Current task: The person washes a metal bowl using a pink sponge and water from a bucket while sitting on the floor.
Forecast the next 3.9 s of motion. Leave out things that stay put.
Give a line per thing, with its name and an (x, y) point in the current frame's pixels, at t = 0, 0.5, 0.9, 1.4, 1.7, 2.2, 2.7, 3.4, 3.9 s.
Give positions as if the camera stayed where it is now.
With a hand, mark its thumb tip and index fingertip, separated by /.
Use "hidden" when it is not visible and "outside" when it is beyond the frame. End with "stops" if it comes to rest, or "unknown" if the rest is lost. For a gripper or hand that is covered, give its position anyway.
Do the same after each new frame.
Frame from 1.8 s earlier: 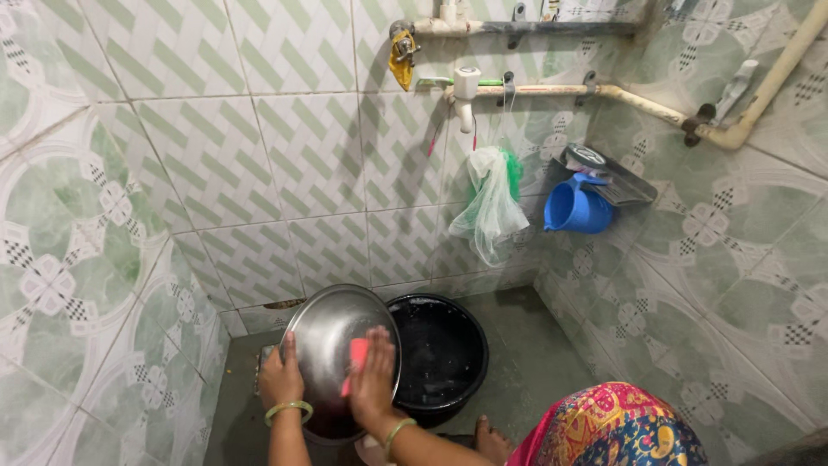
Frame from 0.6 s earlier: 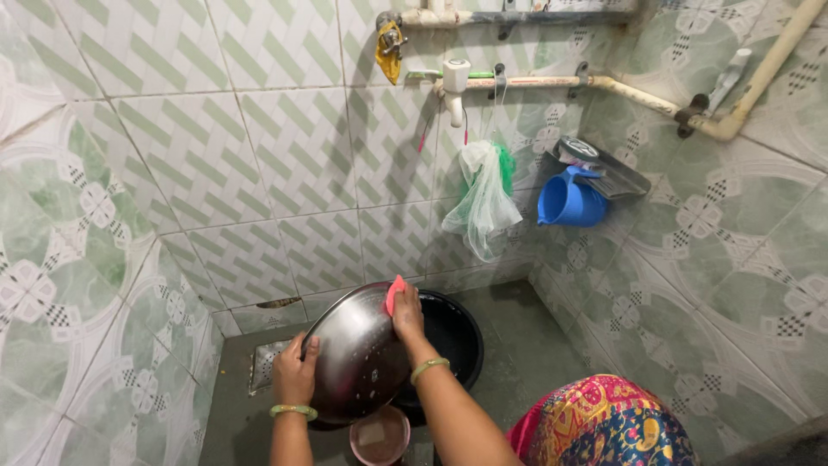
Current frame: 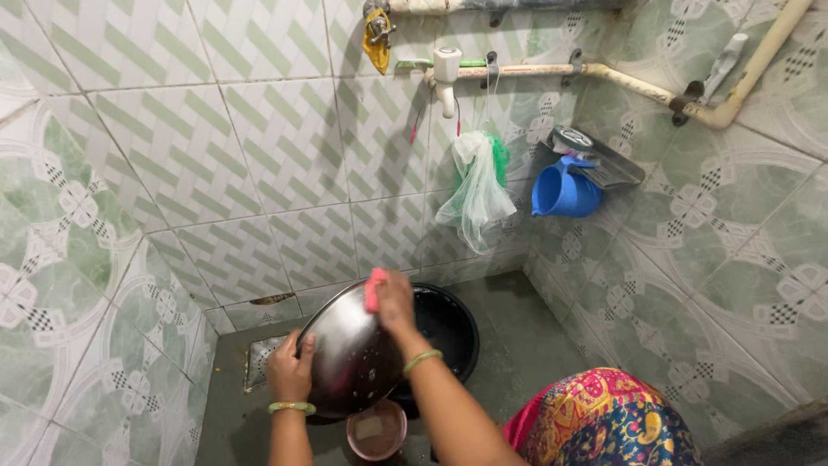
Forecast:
steel bowl: (353, 348) (370, 342) (376, 348) (363, 351) (369, 352) (370, 351) (372, 350) (374, 348) (364, 349)
pink sponge: (374, 290) (421, 292) (320, 318) (381, 290) (333, 316) (350, 303) (419, 301) (316, 320) (394, 287)
left hand: (313, 335)/(300, 328) (308, 333)/(310, 335) (313, 331)/(316, 341) (313, 335)/(311, 341) (310, 333)/(313, 339) (315, 332)/(315, 340) (308, 333)/(309, 335) (321, 332)/(313, 325) (317, 335)/(312, 333)
right hand: (378, 284)/(380, 274) (421, 278)/(413, 285) (327, 326)/(325, 304) (377, 288)/(391, 277) (335, 315)/(339, 292) (348, 298)/(355, 282) (416, 285)/(414, 296) (324, 326)/(324, 305) (397, 283)/(405, 272)

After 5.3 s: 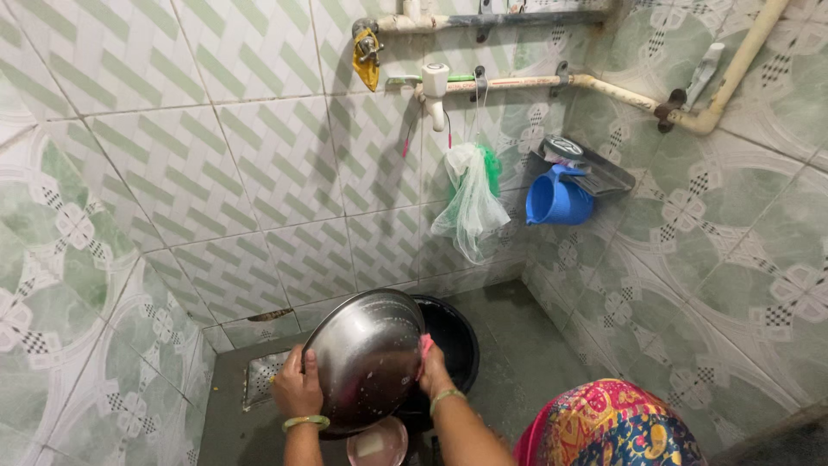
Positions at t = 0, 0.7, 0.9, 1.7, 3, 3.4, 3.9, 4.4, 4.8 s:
pink sponge: (426, 347) (332, 324) (392, 300) (388, 300) (368, 306) (335, 323) (397, 301) (405, 301) (323, 330)
right hand: (424, 330)/(412, 333) (334, 322)/(338, 306) (386, 295)/(390, 289) (390, 295)/(395, 288) (366, 304)/(371, 297) (337, 318)/(341, 297) (396, 292)/(395, 285) (409, 293)/(409, 291) (327, 331)/(327, 312)

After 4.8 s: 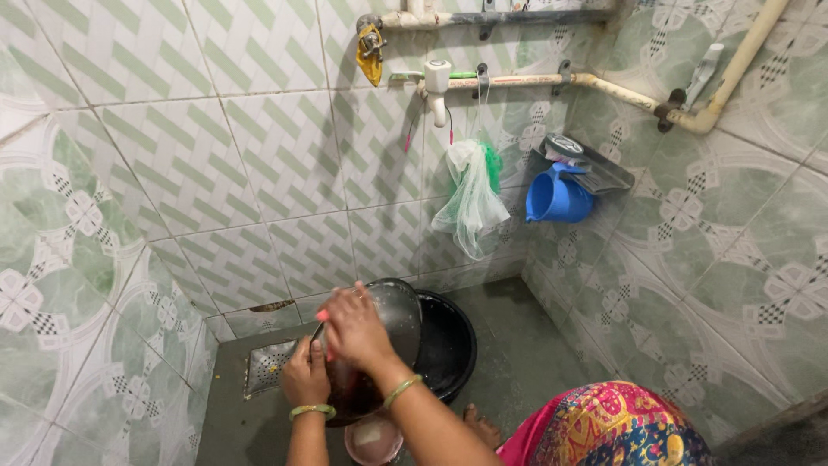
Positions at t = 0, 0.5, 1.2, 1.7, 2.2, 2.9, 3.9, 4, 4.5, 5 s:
steel bowl: (369, 348) (367, 348) (369, 348) (365, 348) (371, 342) (371, 343) (355, 342) (353, 342) (356, 342) (349, 342)
pink sponge: (325, 324) (336, 318) (349, 312) (390, 295) (319, 320) (319, 325) (333, 345) (363, 329) (317, 358) (364, 332)
left hand: (318, 340)/(311, 335) (320, 338)/(314, 339) (321, 338)/(319, 340) (320, 337)/(312, 333) (313, 331)/(317, 336) (314, 332)/(316, 337) (301, 331)/(302, 335) stops
right hand: (329, 325)/(328, 306) (338, 313)/(346, 281) (351, 308)/(357, 280) (389, 289)/(400, 269) (320, 326)/(325, 289) (330, 329)/(335, 295) (333, 344)/(329, 315) (363, 329)/(363, 302) (322, 353)/(321, 323) (368, 327)/(381, 300)

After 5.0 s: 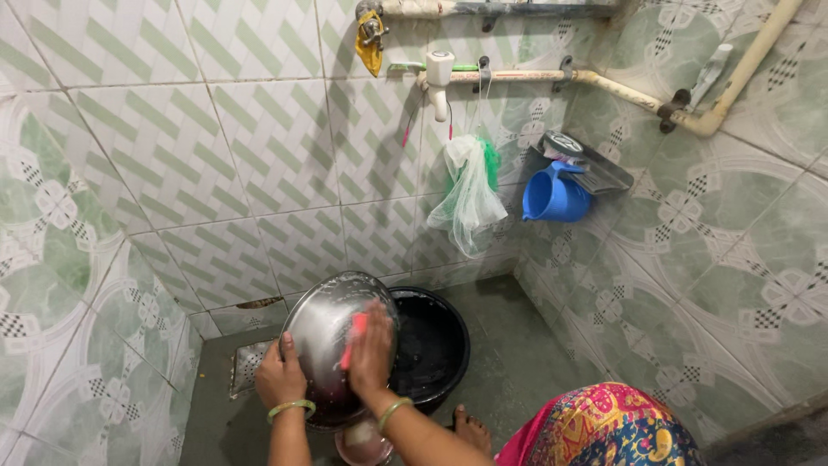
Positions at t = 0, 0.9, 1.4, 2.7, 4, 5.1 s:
pink sponge: (354, 337) (312, 362) (347, 355) (383, 311) (331, 337) (373, 330)
right hand: (359, 331)/(372, 303) (312, 357)/(311, 326) (348, 350)/(369, 322) (382, 308)/(390, 291) (328, 336)/(329, 306) (375, 329)/(390, 306)

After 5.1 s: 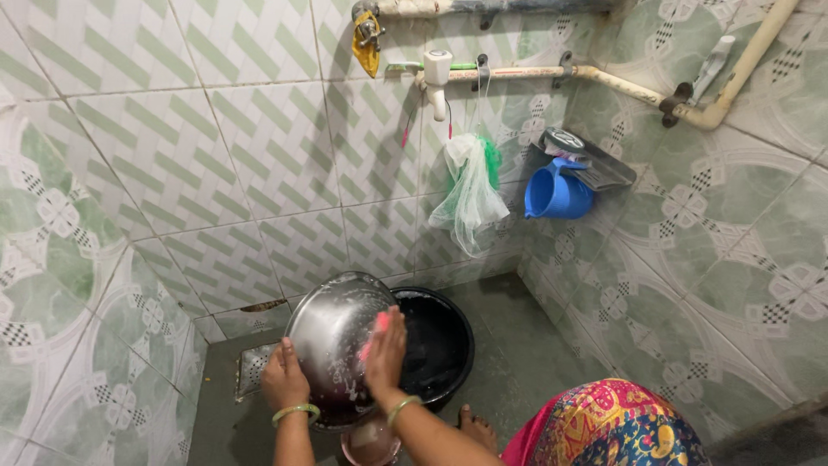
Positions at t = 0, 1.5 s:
steel bowl: (342, 346) (360, 346)
pink sponge: (376, 331) (362, 298)
left hand: (287, 339)/(294, 350) (310, 345)/(306, 336)
right hand: (378, 330)/(393, 307) (362, 292)/(373, 265)

